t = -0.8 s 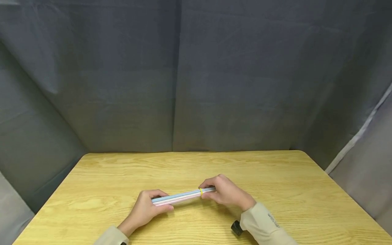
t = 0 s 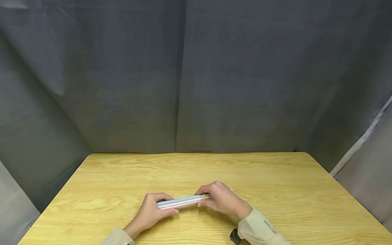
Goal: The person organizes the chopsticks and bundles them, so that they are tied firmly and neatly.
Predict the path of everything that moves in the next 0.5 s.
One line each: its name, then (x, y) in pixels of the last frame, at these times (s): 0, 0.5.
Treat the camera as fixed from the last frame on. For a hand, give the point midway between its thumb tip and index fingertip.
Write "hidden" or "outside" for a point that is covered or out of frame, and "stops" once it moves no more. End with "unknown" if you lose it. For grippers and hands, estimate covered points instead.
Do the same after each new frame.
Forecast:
right hand: (202, 199) (209, 195)

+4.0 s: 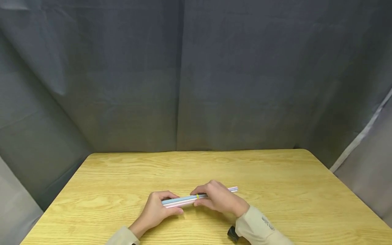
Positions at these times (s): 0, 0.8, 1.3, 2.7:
left hand: (188, 202) (182, 198) (179, 195) (178, 194)
right hand: (198, 197) (216, 192) (219, 192) (220, 193)

